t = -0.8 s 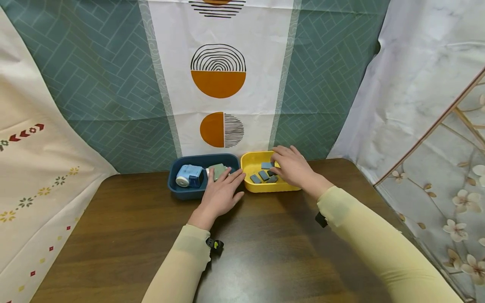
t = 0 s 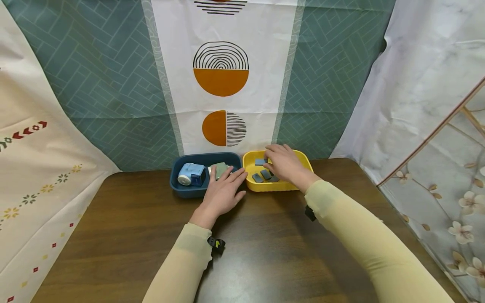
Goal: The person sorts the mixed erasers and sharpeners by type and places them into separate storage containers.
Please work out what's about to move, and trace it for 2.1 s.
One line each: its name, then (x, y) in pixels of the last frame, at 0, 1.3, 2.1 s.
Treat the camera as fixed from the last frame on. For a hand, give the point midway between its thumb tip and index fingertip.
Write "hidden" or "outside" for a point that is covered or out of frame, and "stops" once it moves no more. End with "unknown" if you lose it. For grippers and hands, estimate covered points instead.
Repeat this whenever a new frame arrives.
right hand: (263, 164) (257, 159) (254, 159)

